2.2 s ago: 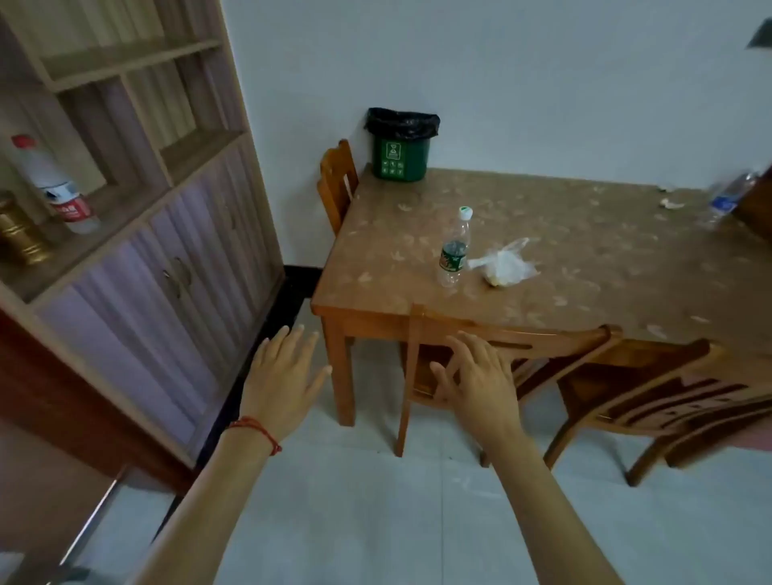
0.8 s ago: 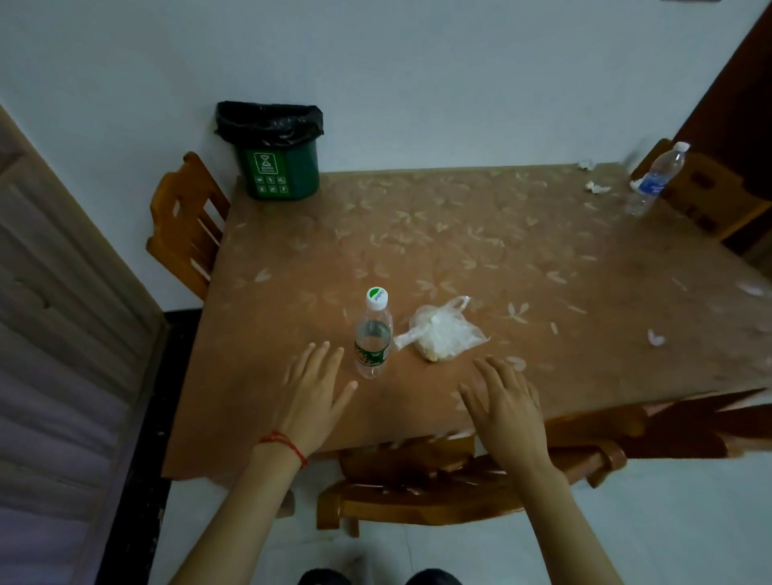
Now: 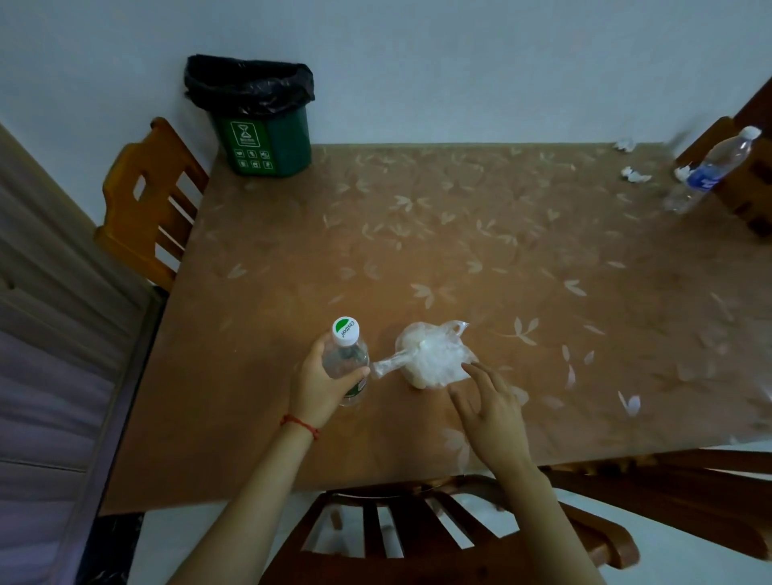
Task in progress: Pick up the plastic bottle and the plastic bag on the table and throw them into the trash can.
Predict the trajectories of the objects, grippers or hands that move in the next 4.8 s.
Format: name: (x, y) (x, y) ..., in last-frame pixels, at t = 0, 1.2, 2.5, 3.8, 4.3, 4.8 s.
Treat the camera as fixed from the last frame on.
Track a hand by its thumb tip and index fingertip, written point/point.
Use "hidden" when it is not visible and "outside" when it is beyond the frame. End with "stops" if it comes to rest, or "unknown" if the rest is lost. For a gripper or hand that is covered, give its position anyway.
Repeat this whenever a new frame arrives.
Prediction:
clear plastic bottle with green label: (347, 362) (308, 390) (278, 409) outside outside outside
white translucent plastic bag: (431, 355) (418, 351) (386, 349) outside outside outside
left hand: (370, 371)/(339, 334) (320, 390)/(302, 355) (289, 404)/(264, 378) outside outside outside
right hand: (450, 389)/(462, 364) (422, 340)/(442, 341) (399, 335)/(398, 333) outside outside outside

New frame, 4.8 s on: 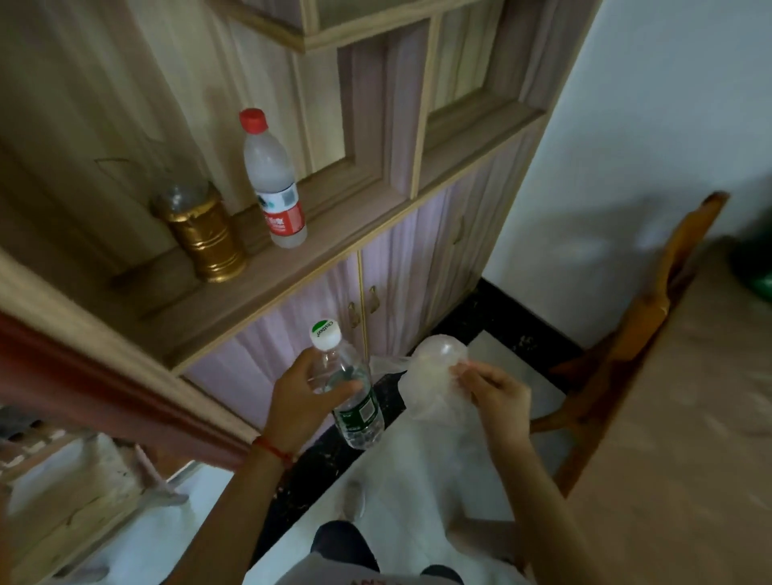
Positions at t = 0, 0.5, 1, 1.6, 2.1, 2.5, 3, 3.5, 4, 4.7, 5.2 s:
clear plastic bottle with green label: (347, 387) (427, 295) (511, 236) (582, 160) (623, 137) (676, 135) (751, 136) (767, 159) outside outside outside
white translucent plastic bag: (434, 379) (503, 316) (590, 250) (641, 174) (676, 143) (742, 141) outside outside outside hidden hidden
left hand: (358, 386)/(341, 366) (438, 290)/(434, 264) (525, 229)/(524, 204) (603, 146)/(597, 133) (640, 121)/(643, 109) (687, 122)/(701, 101) (766, 117)/outside outside outside outside outside
right hand: (458, 369)/(456, 365) (530, 313)/(528, 310) (613, 246)/(612, 245) (666, 169)/(662, 169) (703, 139)/(700, 140) outside/(769, 137) outside outside outside outside outside

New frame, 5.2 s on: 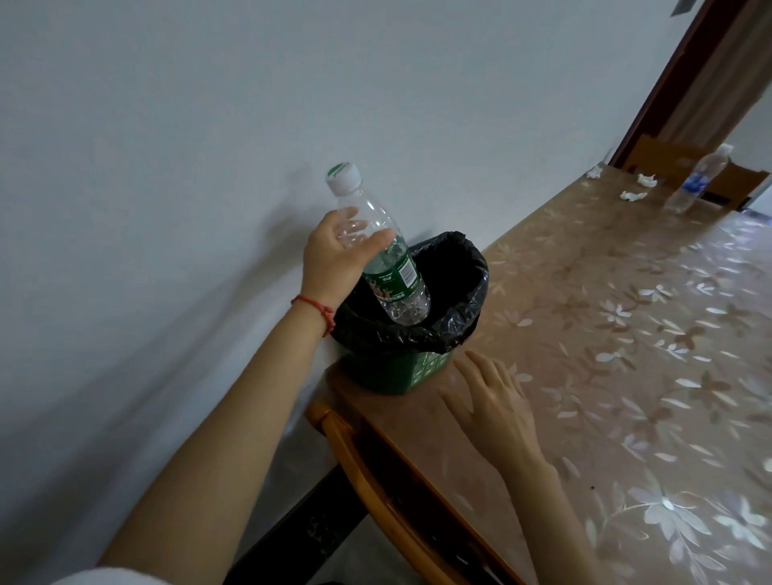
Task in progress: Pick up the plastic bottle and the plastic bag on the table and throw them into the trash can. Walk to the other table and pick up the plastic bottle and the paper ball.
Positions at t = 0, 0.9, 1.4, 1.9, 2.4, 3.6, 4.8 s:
clear plastic bottle with green label: (382, 251) (391, 308) (391, 308) (391, 308) hidden hidden hidden
left hand: (389, 231)/(360, 209) (419, 345)/(393, 300) (463, 439)/(449, 387) (527, 487)/(534, 437) outside outside unknown
right hand: (443, 391)/(457, 361) (448, 407)/(461, 379) (499, 452)/(517, 417) (578, 530)/(618, 514) outside unknown

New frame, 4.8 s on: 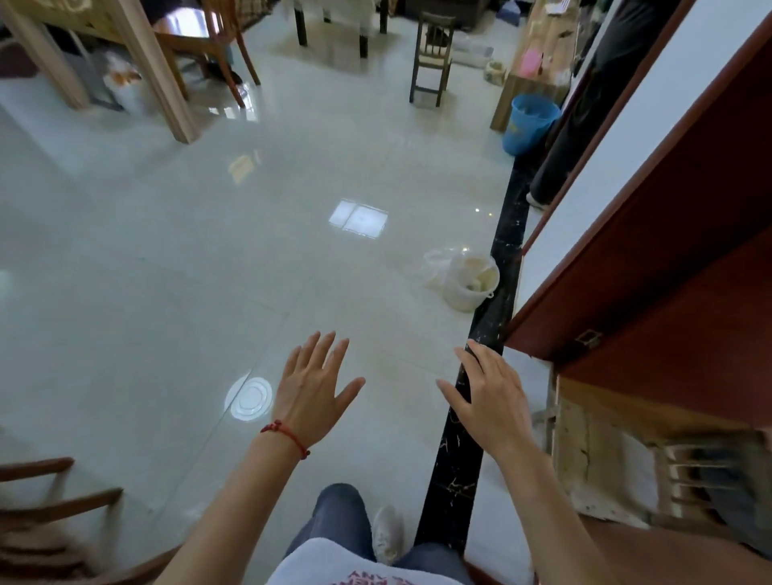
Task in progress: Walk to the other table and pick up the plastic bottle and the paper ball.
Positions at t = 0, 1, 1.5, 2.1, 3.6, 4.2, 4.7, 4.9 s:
left hand: (363, 374)/(342, 334) (304, 182)/(283, 206) (233, 197)/(219, 239) (76, 172)/(61, 207) outside outside outside outside
right hand: (440, 379)/(458, 345) (360, 196)/(362, 179) (291, 189)/(282, 173) (139, 162)/(136, 150) outside outside outside outside

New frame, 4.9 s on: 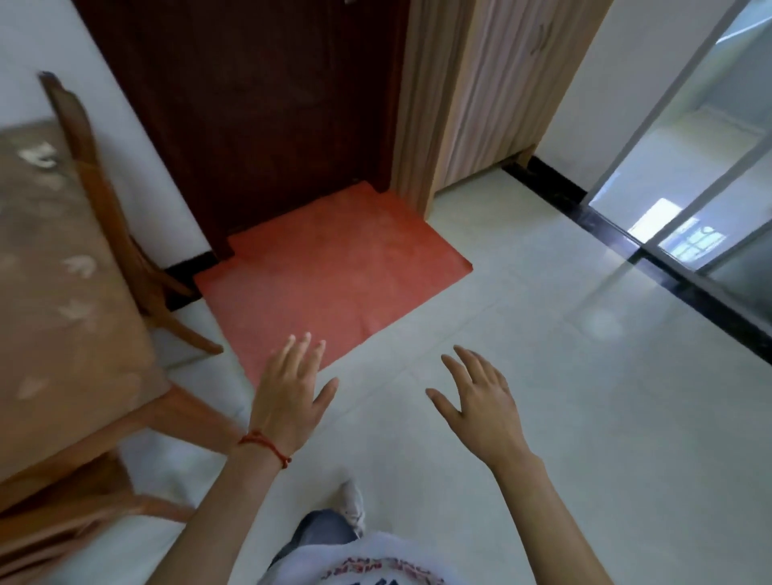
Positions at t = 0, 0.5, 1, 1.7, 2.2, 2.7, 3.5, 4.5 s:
left hand: (344, 368)/(318, 347) (273, 270)/(253, 275) (263, 167)/(238, 182) (166, 80)/(153, 102) (129, 57)/(117, 82) (89, 40)/(75, 68) (8, 89)/outside outside
right hand: (429, 387)/(445, 356) (357, 281)/(365, 258) (333, 178)/(336, 161) (226, 89)/(229, 78) (188, 69)/(187, 58) (129, 45)/(117, 38) (31, 72)/(7, 66) outside

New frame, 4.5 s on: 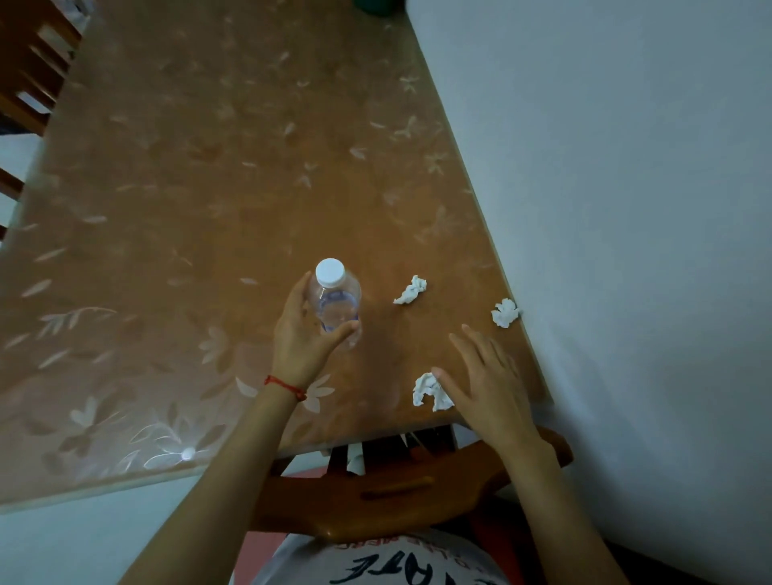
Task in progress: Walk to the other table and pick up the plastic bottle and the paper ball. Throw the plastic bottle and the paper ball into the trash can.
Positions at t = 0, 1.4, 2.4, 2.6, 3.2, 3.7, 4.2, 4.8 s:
clear plastic bottle with blue label: (335, 303) (292, 334) (253, 340) (221, 362) outside outside outside outside
crumpled white paper ball: (411, 289) (408, 296) (374, 289) (350, 293) (132, 401) outside outside outside
left hand: (358, 322)/(315, 274) (298, 325)/(272, 294) (251, 330)/(222, 307) (214, 352)/(174, 336) outside outside outside outside
right hand: (434, 368)/(449, 336) (401, 304)/(408, 282) (368, 294)/(371, 276) (342, 300)/(341, 280) (131, 414)/(120, 391) outside outside outside

